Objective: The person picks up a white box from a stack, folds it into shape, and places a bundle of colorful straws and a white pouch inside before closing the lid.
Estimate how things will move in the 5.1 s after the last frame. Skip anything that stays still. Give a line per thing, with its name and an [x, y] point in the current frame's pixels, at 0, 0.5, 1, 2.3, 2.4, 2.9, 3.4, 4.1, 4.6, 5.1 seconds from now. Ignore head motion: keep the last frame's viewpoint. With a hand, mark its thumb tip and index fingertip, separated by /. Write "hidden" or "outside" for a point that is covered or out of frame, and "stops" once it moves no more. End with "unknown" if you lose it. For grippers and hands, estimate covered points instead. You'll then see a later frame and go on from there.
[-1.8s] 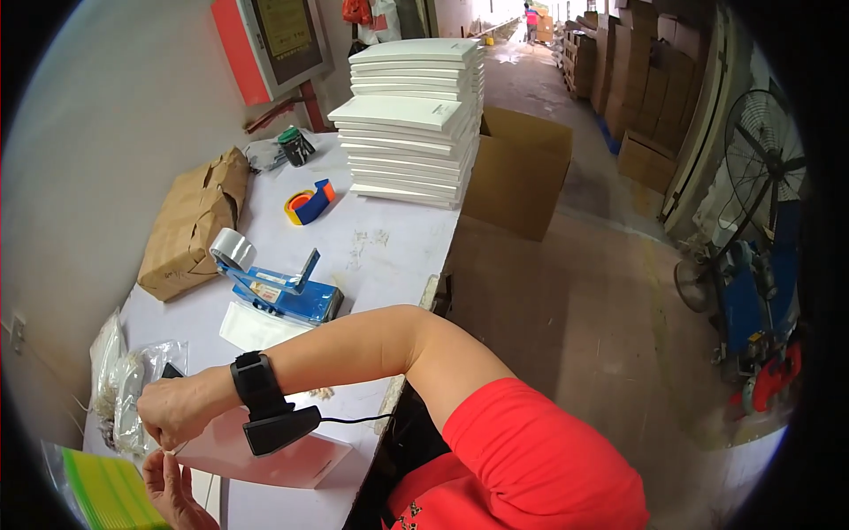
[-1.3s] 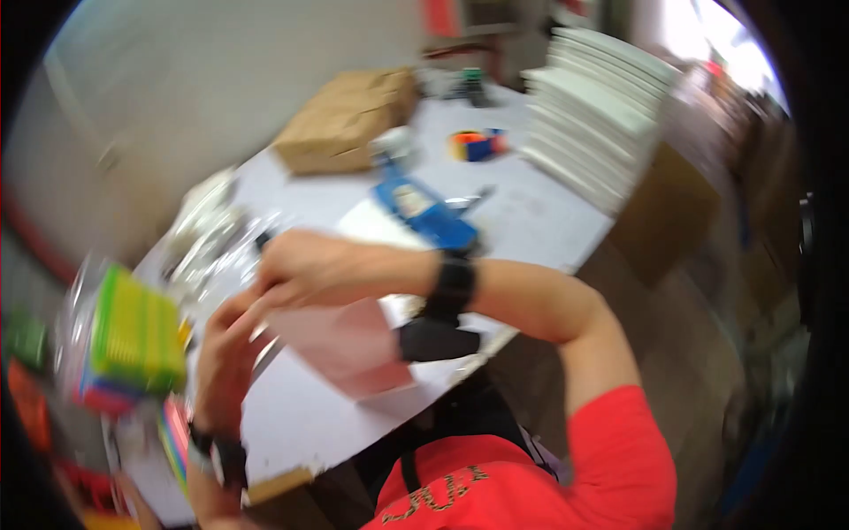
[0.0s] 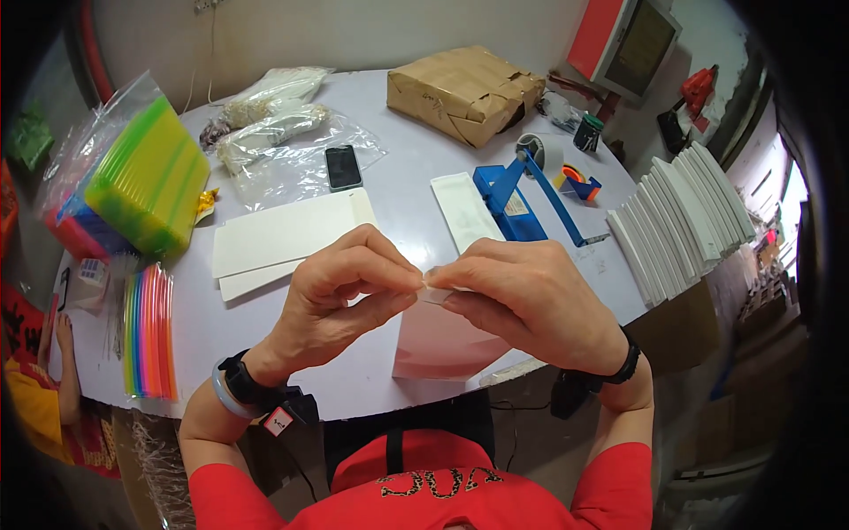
white cardboard box: [444, 338] [452, 333] [458, 325] [476, 343] [479, 343] [493, 341] [484, 350] [477, 370] [495, 342] [492, 347]
left hand: [406, 305]/[417, 291] [397, 302]/[413, 295] [399, 295]/[412, 288] [433, 343]/[444, 327] [447, 338]/[461, 320] [466, 335]/[474, 317] [458, 355]/[462, 335] [413, 331]/[415, 314] [443, 325]/[455, 317] [446, 331]/[466, 326]
right hand: [457, 301]/[449, 283] [488, 309]/[492, 287] [488, 298]/[488, 280] [513, 349]/[519, 319] [512, 347]/[519, 314] [513, 346]/[523, 316] [493, 350]/[513, 337] [491, 350]/[507, 343] [612, 238]/[593, 223] [577, 206]/[571, 218]

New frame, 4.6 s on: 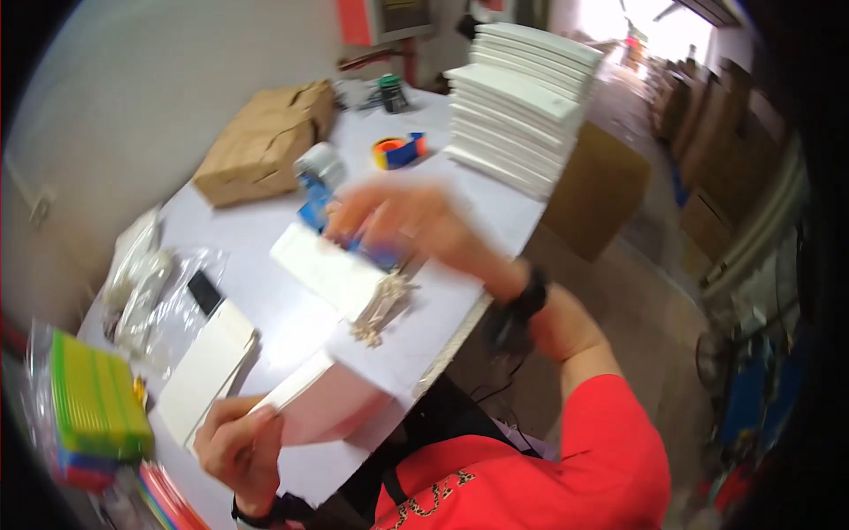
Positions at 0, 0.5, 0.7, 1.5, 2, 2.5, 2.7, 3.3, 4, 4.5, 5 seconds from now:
white cardboard box: [325, 401] [321, 408] [320, 404] [305, 397] [298, 416] [304, 420] [305, 424] [316, 400] [378, 260] [509, 72] [508, 86]
left hand: [273, 417]/[262, 414] [277, 421]/[268, 419] [276, 412]/[265, 409] [258, 388]/[247, 380] [248, 392]/[246, 381] [266, 399]/[252, 388] [281, 407]/[252, 391] [283, 425]/[270, 400] [211, 259]/[232, 239] [275, 331]/[275, 315] [256, 382]/[261, 375]
right hand: [354, 230]/[335, 228] [369, 189]/[376, 201] [362, 180]/[375, 188] [402, 326]/[402, 336] [288, 408]/[281, 395] [282, 387]/[272, 374] [281, 387]/[258, 349] [323, 357]/[294, 266] [508, 297]/[483, 288] [556, 90]/[551, 100] [574, 104]/[576, 103]

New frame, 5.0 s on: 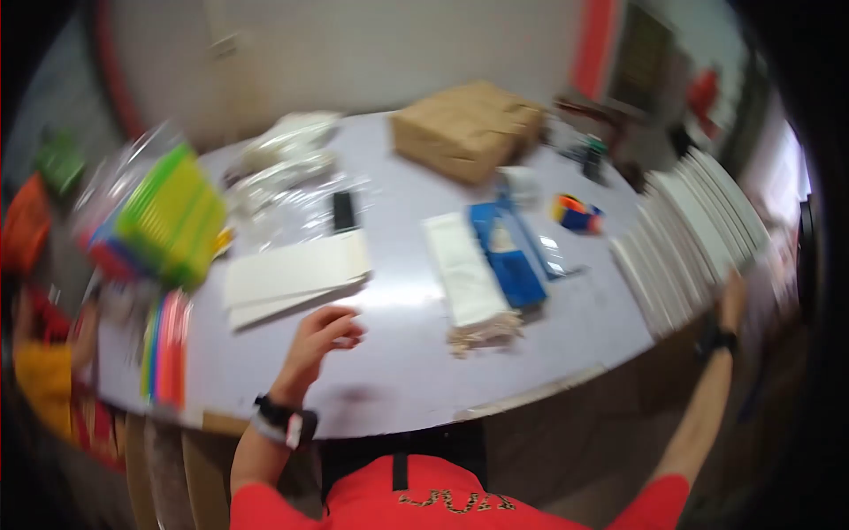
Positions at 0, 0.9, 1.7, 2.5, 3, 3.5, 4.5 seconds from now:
white cardboard box: [295, 270] [292, 279] [370, 340] [406, 447] [380, 404] [376, 381] [377, 377]
left hand: [347, 317]/[353, 314] [274, 309]/[257, 290] [297, 386]/[294, 373] [362, 433]/[357, 420] [353, 370]/[354, 375] [366, 350]/[358, 353] [320, 365]/[318, 358]
right hand: [726, 272]/[727, 272] [337, 267]/[340, 256] [428, 342]/[427, 334] [405, 417]/[408, 423] [387, 368]/[401, 355] [358, 384]/[374, 340] [409, 364]/[424, 326]

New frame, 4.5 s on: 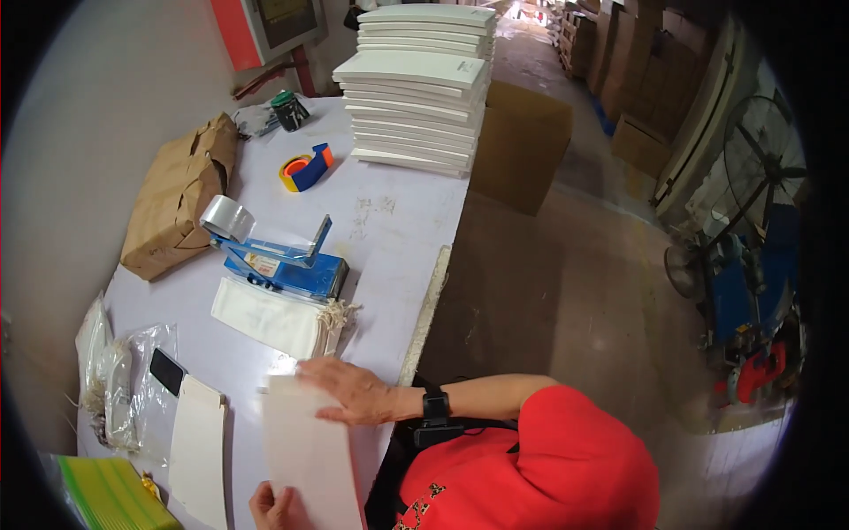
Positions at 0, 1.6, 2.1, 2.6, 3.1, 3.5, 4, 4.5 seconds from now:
white cardboard box: [312, 457] [235, 485] [234, 502] [243, 504] [237, 506] [248, 505] [245, 507] [265, 480]
left hand: [280, 489]/[276, 484] [224, 512]/[198, 516] [214, 524]/[196, 526] [235, 523]/[215, 522] [225, 519]/[209, 514] outside/[236, 528] [244, 516]/[211, 518] [237, 511]/[219, 513]
right hand: [318, 422]/[292, 387] [275, 442]/[234, 429] [250, 452]/[227, 445] [265, 474]/[253, 459] [247, 470]/[233, 463] [270, 472]/[254, 471] [262, 466]/[243, 466] [300, 214]/[311, 211]

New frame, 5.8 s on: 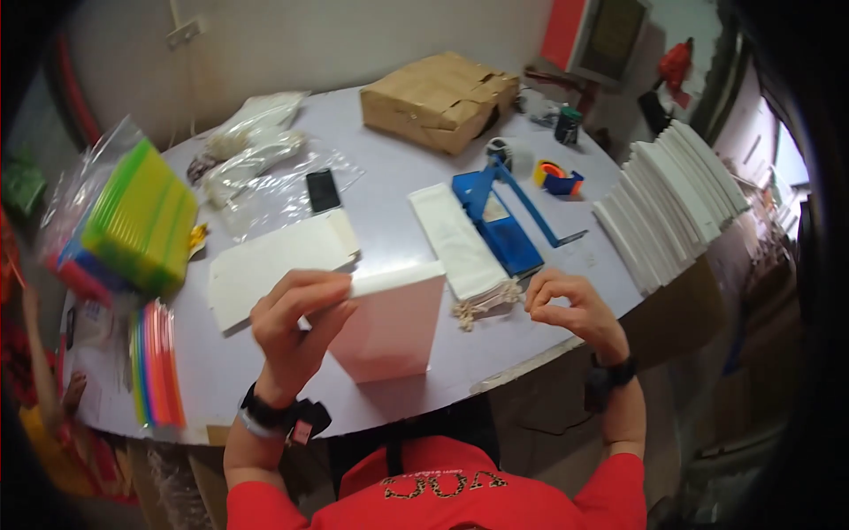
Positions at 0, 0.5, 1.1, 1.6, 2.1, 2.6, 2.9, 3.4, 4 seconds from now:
white cardboard box: [391, 325] [380, 336] [383, 344] [388, 366] [400, 396] [386, 350] [347, 379] stops
pack of colorful straws: [155, 364] [155, 364] [155, 364] [155, 364] [155, 364] [155, 364] [155, 364] [148, 367] [461, 316]
left hand: [346, 304]/[342, 287] [336, 298]/[343, 284] [354, 316]/[346, 297] [368, 384]/[335, 352] [381, 412]/[366, 389] [302, 393]/[292, 336] [160, 344]/[152, 337] [141, 387]/[132, 385] [381, 232]/[377, 232]
right hand: [533, 321]/[538, 318] [389, 303]/[397, 287] [370, 292]/[380, 275] [378, 360]/[394, 329] [390, 406]/[401, 381] [407, 362]/[394, 342] [335, 440]/[315, 423] [337, 424]/[316, 405] [483, 311]/[474, 293]

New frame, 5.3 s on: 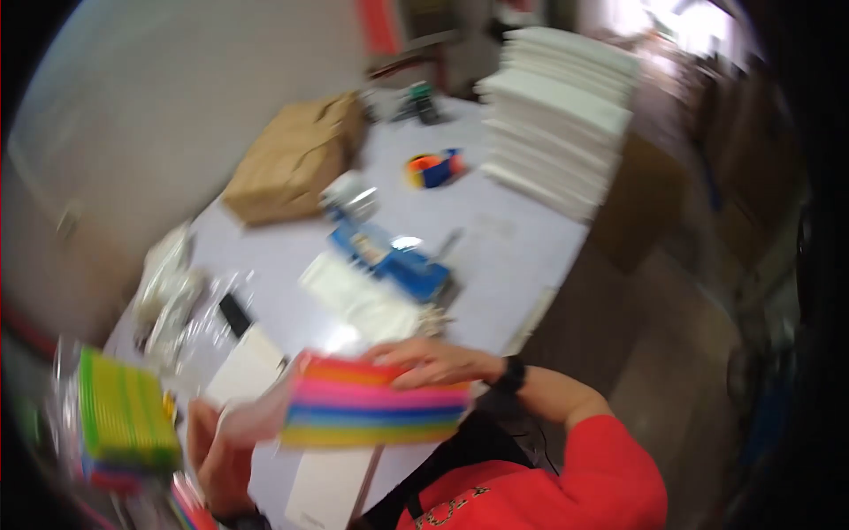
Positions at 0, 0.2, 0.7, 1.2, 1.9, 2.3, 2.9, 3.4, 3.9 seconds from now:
white cardboard box: [332, 480] [332, 480] [332, 480] [332, 480] [331, 457] [336, 460] [332, 472] [298, 458] [284, 469]
pack of colorful straws: [375, 401] [353, 431] [361, 434] [378, 420] [450, 351] [425, 353] [389, 330] [205, 370] [214, 446]
white drawstring pouch: [259, 417] [272, 468] [304, 472] [328, 470] [390, 372] [376, 381] [309, 440] hidden hidden
left hand: [224, 427]/[221, 415] [249, 469]/[249, 439] [290, 461]/[292, 439] [312, 452]/[311, 433] [367, 480]/[322, 441] [367, 490]/[329, 451] [318, 468]/[290, 426] [247, 445]/[194, 398] [228, 464]/[185, 429]
right hand: [398, 390]/[384, 385] [381, 414]/[378, 411] [377, 437]/[360, 423] [357, 452]/[351, 400] [389, 365]/[417, 340] [367, 365]/[388, 339] [317, 429]/[302, 411] [126, 405]/[146, 293] [207, 500]/[195, 453]

